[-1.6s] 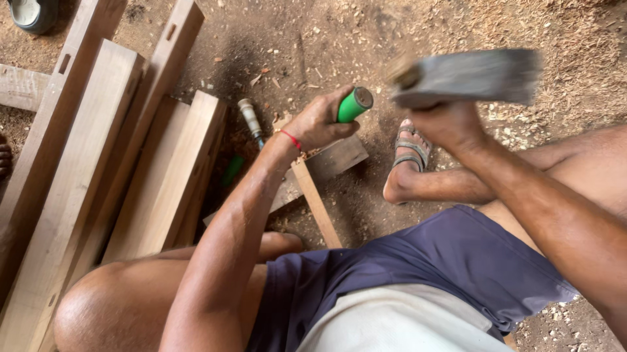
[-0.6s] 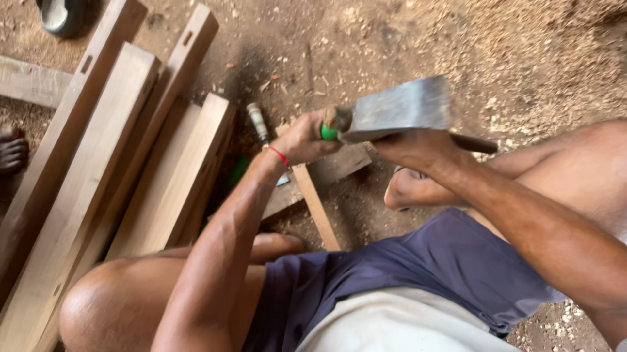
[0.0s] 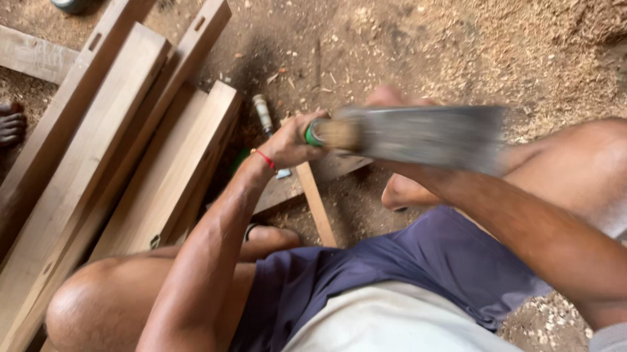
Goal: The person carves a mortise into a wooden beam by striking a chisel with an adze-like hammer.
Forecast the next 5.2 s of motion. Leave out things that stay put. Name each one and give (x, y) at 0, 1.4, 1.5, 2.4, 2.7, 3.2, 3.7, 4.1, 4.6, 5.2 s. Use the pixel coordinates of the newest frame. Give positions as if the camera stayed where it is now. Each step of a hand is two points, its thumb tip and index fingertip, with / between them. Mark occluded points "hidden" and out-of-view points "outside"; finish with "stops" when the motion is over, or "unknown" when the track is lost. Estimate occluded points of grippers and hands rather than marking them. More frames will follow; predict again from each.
green-handled chisel: (312, 135) hidden hidden (289, 140) (254, 76) (249, 126) (248, 137) stops
white-handled chisel: (267, 127) (267, 127) (267, 127) (267, 127) (267, 127) (267, 127) (267, 120) (273, 111) (275, 100) (276, 108)
adze-like hammer with wooden handle: (411, 135) (347, 137) (358, 136) (426, 105) (423, 110) (424, 112) (424, 111) (422, 110) (419, 111) (418, 120)
left hand: (322, 157)/(329, 122) (322, 159)/(327, 131) (320, 162)/(326, 133) (354, 138)/(340, 135) (310, 98)/(283, 77) (266, 153)/(263, 132) (280, 148)/(278, 149) (290, 144)/(288, 136) (313, 127)/(310, 110) (318, 133)/(323, 107)
right hand: (367, 147)/(368, 129) (334, 140)/(333, 127) (338, 138)/(337, 126) (387, 115)/(387, 112) (383, 121)/(384, 115) (382, 121)/(383, 116) (381, 120)/(382, 113) (381, 123)/(381, 116) (378, 124)/(378, 117) (377, 133)/(376, 126)

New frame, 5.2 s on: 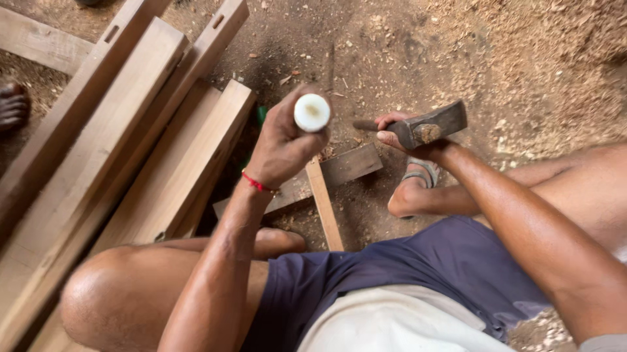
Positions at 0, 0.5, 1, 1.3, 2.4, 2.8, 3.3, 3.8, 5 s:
white-handled chisel: (311, 117) (303, 153) (310, 153) (320, 156) (323, 158) (325, 157) (328, 158) stops
left hand: (325, 138)/(332, 113) (348, 143)/(349, 124) (342, 154)/(348, 133) (349, 154)/(358, 133) (349, 158)/(356, 137) (347, 159)/(357, 137) (350, 158)/(358, 138) (348, 158)/(359, 136) (345, 162)/(358, 138)
right hand: (380, 140)/(380, 132) (391, 144)/(390, 137) (382, 145)/(382, 138) (377, 150)/(377, 141) (377, 152)/(376, 143) (377, 153)/(376, 144) (377, 154)/(376, 144) (376, 154)/(375, 144) (374, 157)/(373, 146)

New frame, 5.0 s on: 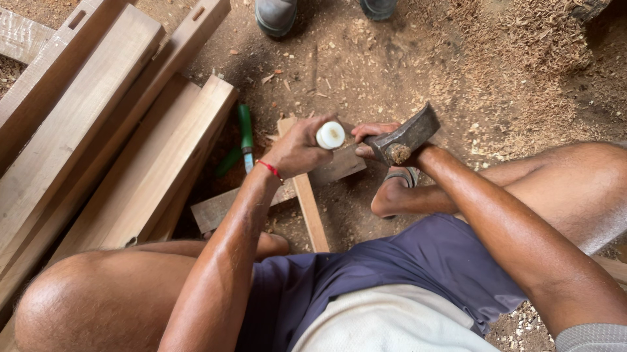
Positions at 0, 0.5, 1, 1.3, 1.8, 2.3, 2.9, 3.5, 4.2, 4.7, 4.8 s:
white-handled chisel: (328, 137) (326, 134) (324, 134) (324, 135) (318, 140) (310, 145) (316, 147) (311, 154) (310, 157) (311, 144) (312, 142)
adze-like hammer with wooden handle: (402, 139) (400, 140) (398, 141) (397, 141) (391, 122) (366, 119) (406, 122) (364, 133) (362, 134) (381, 139) (414, 153)
left hand: (331, 156)/(345, 131) (329, 153)/(339, 131) (329, 154)/(339, 133) (328, 154)/(336, 135) (328, 159)/(336, 128) (335, 157)/(336, 130) (330, 159)/(331, 146) (331, 161)/(336, 142) (333, 161)/(336, 143) (327, 159)/(331, 144) (324, 162)/(331, 141)
right hand: (357, 154)/(357, 144) (357, 156)/(355, 144) (357, 158)/(353, 144) (355, 157)/(353, 144) (361, 133)/(364, 122) (364, 143)/(358, 131) (368, 148)/(367, 134) (357, 151)/(357, 139) (354, 151)/(359, 139) (354, 150)/(362, 140) (356, 151)/(365, 141)

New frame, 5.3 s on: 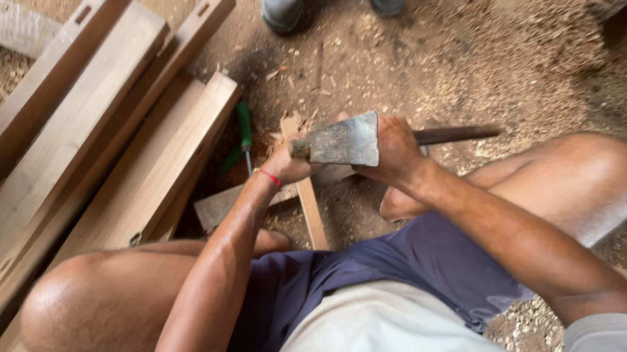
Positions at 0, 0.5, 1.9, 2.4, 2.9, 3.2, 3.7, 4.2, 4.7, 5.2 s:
white-handled chisel: hidden hidden (295, 98) (325, 129) (325, 130) (324, 133) (315, 141) (315, 139) stops
adze-like hammer with wooden handle: (347, 142) (360, 141) (416, 132) (412, 137) (412, 136) (409, 133) (397, 130) (366, 140) (355, 145) (414, 117)
left hand: (329, 161)/(336, 139) (320, 161)/(323, 148) (330, 107)/(311, 100) (344, 146)/(338, 132) (341, 148)/(337, 135) (337, 149)/(335, 138) (335, 155)/(339, 128) (334, 156)/(338, 132) (324, 156)/(328, 140) (335, 152)/(331, 133)
right hand: (340, 153)/(351, 143) (338, 151)/(352, 142) (357, 137)/(362, 140) (351, 145)/(359, 147) (350, 148)/(358, 151) (351, 142)/(362, 135) (355, 137)/(361, 124) (353, 141)/(356, 133) (336, 149)/(352, 143) (364, 125)/(382, 114)

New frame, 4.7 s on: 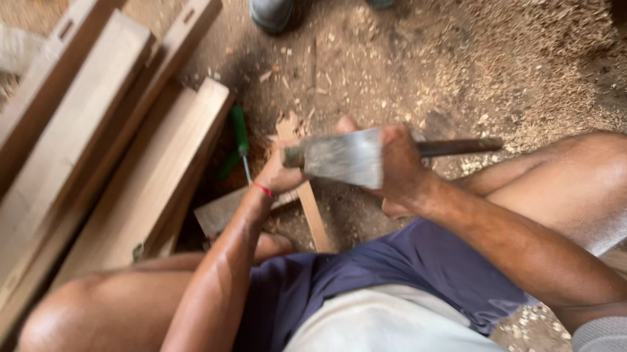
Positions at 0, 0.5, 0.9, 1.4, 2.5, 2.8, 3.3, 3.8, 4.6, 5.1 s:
white-handled chisel: (310, 149) (310, 146) (297, 114) (326, 138) (323, 142) (315, 146) (313, 146) (305, 163) (306, 150) (297, 160)
adze-like hammer with wooden handle: (348, 157) (404, 127) (448, 137) (448, 128) (424, 121) (385, 124) (402, 145) (360, 146) (382, 138) (340, 137)
left hand: (320, 167)/(323, 151) (331, 162)/(326, 143) (336, 135)/(320, 126) (348, 157)/(340, 143) (338, 159)/(338, 146) (332, 160)/(338, 146) (328, 162)/(335, 146) (331, 164)/(337, 138) (324, 162)/(329, 145) (321, 165)/(327, 144)
right hand: (329, 163)/(345, 156) (354, 139)/(372, 126) (361, 129)/(382, 108) (364, 140)/(376, 114) (354, 150)/(370, 114) (364, 146)/(362, 120) (355, 161)/(354, 131) (350, 168)/(345, 134) (345, 162)/(342, 139) (344, 157)/(340, 148)

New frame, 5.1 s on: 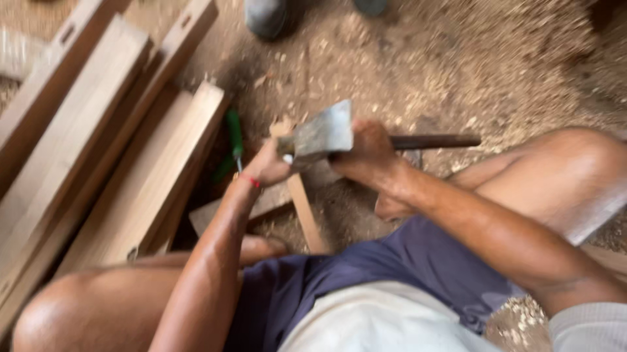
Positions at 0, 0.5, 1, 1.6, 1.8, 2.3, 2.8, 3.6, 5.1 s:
white-handled chisel: (288, 158) (316, 160) (304, 130) (308, 145) (305, 154) hidden hidden (306, 148) (251, 159)
adze-like hammer with wooden handle: (328, 134) (410, 123) (435, 96) (427, 101) (362, 129) (371, 133) (336, 151) (387, 138) (380, 135)
left hand: (311, 163)/(316, 142) (326, 163)/(324, 151) (330, 142)/(317, 135) (325, 156)/(319, 148) (321, 160)/(328, 138) (315, 160)/(327, 128) (315, 167)/(317, 138) (315, 154)/(312, 140) (277, 158)/(269, 153)
right hand: (332, 153)/(328, 144) (346, 131)/(356, 110) (361, 118)/(373, 99) (352, 129)/(366, 106) (339, 144)/(341, 120) (337, 151)/(338, 129) (324, 168)/(325, 147) (327, 155)/(338, 139) (324, 152)/(327, 153)

